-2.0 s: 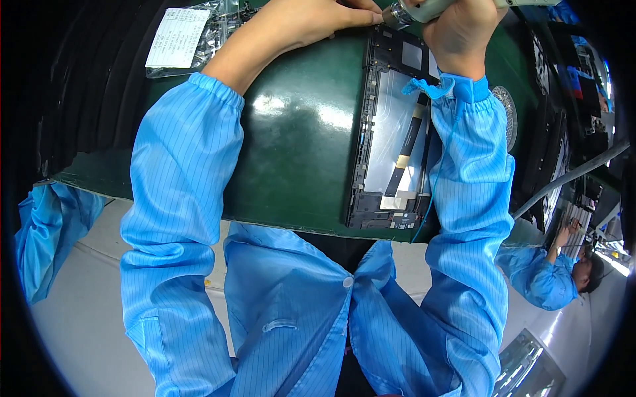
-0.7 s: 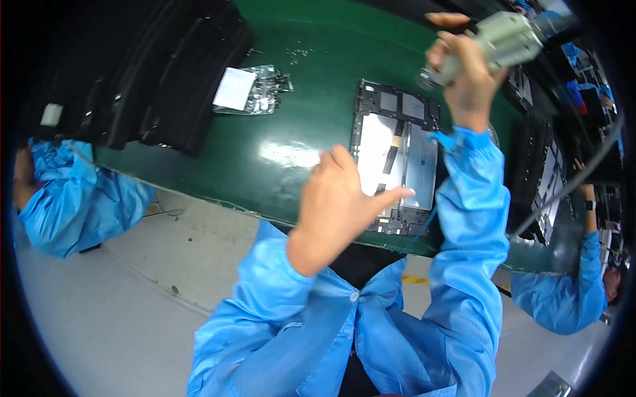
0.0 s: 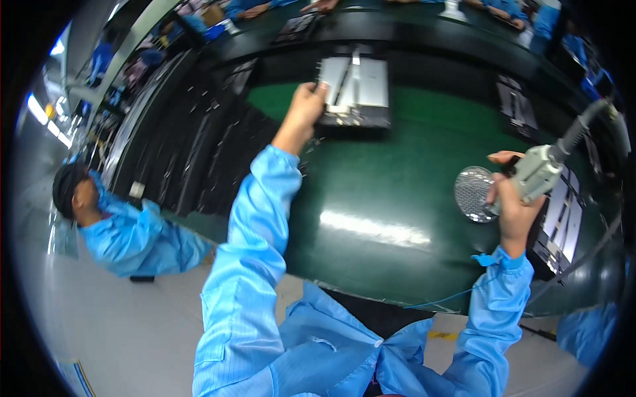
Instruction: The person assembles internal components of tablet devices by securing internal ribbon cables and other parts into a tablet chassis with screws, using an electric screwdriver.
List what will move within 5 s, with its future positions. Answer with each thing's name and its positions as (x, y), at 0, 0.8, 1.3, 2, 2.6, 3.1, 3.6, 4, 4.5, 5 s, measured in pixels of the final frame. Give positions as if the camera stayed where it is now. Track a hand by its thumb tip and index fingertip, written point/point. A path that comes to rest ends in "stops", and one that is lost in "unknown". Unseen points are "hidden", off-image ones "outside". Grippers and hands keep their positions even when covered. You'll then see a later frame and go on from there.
electric screwdriver: (530, 177) (482, 190) (483, 166) (531, 168) (537, 164) (533, 175) (524, 180) (521, 185) (533, 169) (394, 146)
tablet chassis in black tray: (353, 89) (323, 89) (323, 89) (323, 89) (323, 89) (323, 89) (323, 89) (323, 89) (323, 89) hidden
tablet chassis in black tray: (517, 105) (520, 113) (515, 97) (382, 230) (387, 231) stops
small thin metal part: hidden hidden hidden hidden hidden (305, 132) (306, 134) (310, 136) (345, 151) (372, 165)
left hand: (328, 86)/(326, 92) (497, 106)/(469, 97) (505, 84)/(495, 80) (362, 236)/(346, 215) (304, 160)/(302, 156) (300, 137)/(301, 127) (303, 142)/(302, 131) (307, 142)/(305, 133) (336, 154)/(337, 148) (363, 160)/(365, 158)
right hand: (500, 175)/(504, 156) (462, 190)/(470, 167) (475, 181)/(488, 160) (506, 165)/(503, 150) (508, 164)/(505, 152) (510, 170)/(508, 156) (506, 169)/(504, 155) (506, 174)/(505, 160) (501, 165)/(499, 151) (382, 118)/(373, 106)

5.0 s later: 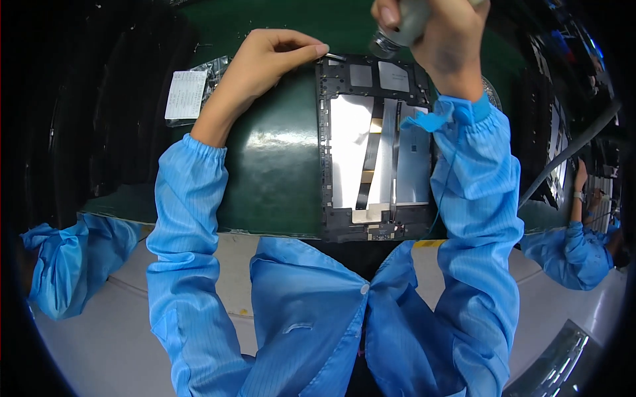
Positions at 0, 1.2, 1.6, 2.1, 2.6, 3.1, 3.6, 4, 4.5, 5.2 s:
electric screwdriver: (412, 18) (348, 35) (345, 39) (344, 37) (349, 30) (347, 33) (350, 29) (347, 30) (329, 51) outside
left hand: (322, 50)/(320, 49) (322, 55)/(319, 48) (317, 54)/(318, 49) (317, 55)/(318, 51) (323, 50)/(326, 55) (323, 49)/(327, 53) (324, 49)/(329, 54) (323, 48)/(327, 53) (321, 52)/(325, 57) (372, 156)/(303, 132)

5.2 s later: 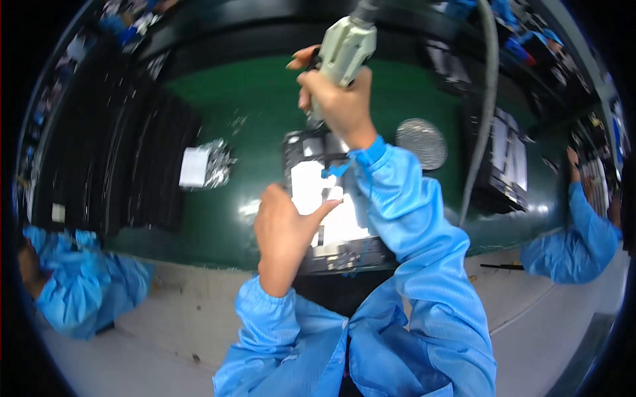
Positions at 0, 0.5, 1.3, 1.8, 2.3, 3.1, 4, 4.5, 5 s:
electric screwdriver: (340, 58) (421, 93) (460, 124) (409, 110) (407, 106) (464, 115) (470, 121) (464, 129) (466, 133)
tablet chassis in black tray: (336, 201) (295, 169) (251, 71) (233, 72) stops
tablet chassis in black tray: (449, 64) (449, 64) (449, 64) (451, 78) (417, 43) (327, 186) (336, 185) stops
left hand: (332, 206)/(280, 194) (250, 155)/(248, 147) (222, 60)/(211, 62) (441, 74)/(419, 84) (391, 32)/(380, 21) (295, 208)/(279, 184) (229, 136)/(221, 138) (256, 104)/(259, 96) (256, 114)/(256, 108)
right hand: (304, 78)/(298, 63) (413, 112)/(416, 97) (428, 133)/(428, 114) (405, 132)/(418, 115) (406, 127)/(416, 119) (436, 118)/(433, 104) (446, 117)/(444, 112) (435, 131)/(432, 118) (432, 134)/(430, 121)

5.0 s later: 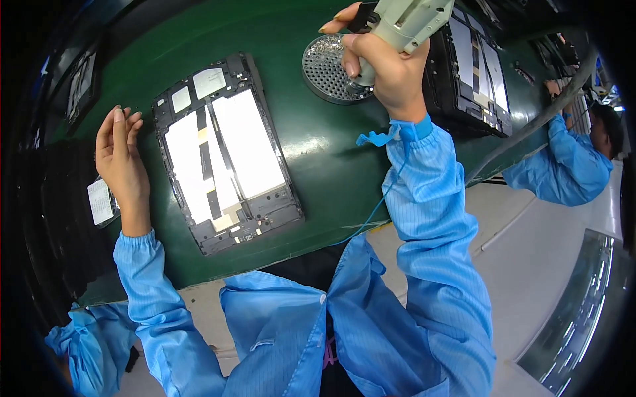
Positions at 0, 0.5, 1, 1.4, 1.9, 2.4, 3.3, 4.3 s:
electric screwdriver: (405, 25) (400, 27) (414, 21) outside (152, 28) (136, 51) (135, 60) (129, 63)
small thin metal part: (120, 106) (117, 101) (148, 84) (166, 87) (175, 87) (179, 105) hidden hidden
left hand: (117, 117)/(120, 106) (118, 118)/(119, 109) (141, 103)/(141, 94) (155, 95)/(160, 91) (162, 90)/(167, 87) (169, 109)/(177, 105) (163, 107)/(170, 106) (166, 104)/(174, 102)
right hand: (346, 38)/(336, 19) (346, 39)/(332, 22) (360, 37)/(351, 16) outside (117, 51)/(113, 60) (114, 77)/(108, 69) (111, 70)/(109, 62) (108, 79)/(105, 72)

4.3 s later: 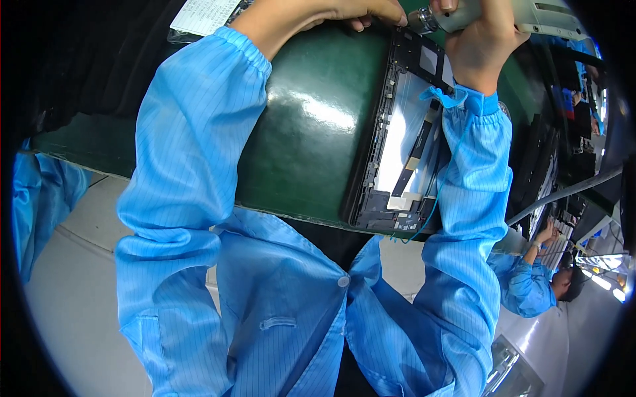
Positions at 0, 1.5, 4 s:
electric screwdriver: (512, 16) (557, 118) (513, 138)
left hand: (400, 17)/(396, 21) (396, 119)/(361, 71) unknown
right hand: outside (538, 121)/(541, 102) (525, 115)/(526, 94)

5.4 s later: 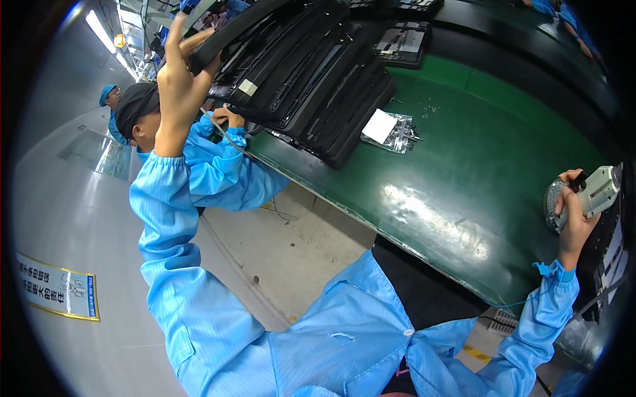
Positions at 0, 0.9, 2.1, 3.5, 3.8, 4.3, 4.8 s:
electric screwdriver: (594, 194) (596, 191) (595, 199) (604, 209) (602, 212) (605, 206) (590, 164)
tablet chassis in black tray: (237, 28) (475, 191) (485, 198) stops
small thin metal part: hidden hidden hidden (460, 108) (461, 108) (471, 117) (477, 128)
left hand: (216, 49)/(209, 29) (484, 251)/(497, 244) (413, 146)/(409, 144) (454, 112)/(452, 105) (454, 112)/(453, 106) (460, 118)/(460, 114) (470, 126)/(469, 123)
right hand: (569, 187)/(571, 172) (572, 184)/(572, 168) (578, 188)/(579, 173) (577, 204)/(583, 182) (578, 205)/(582, 182) (580, 200)/(583, 179) (562, 159)/(560, 135)

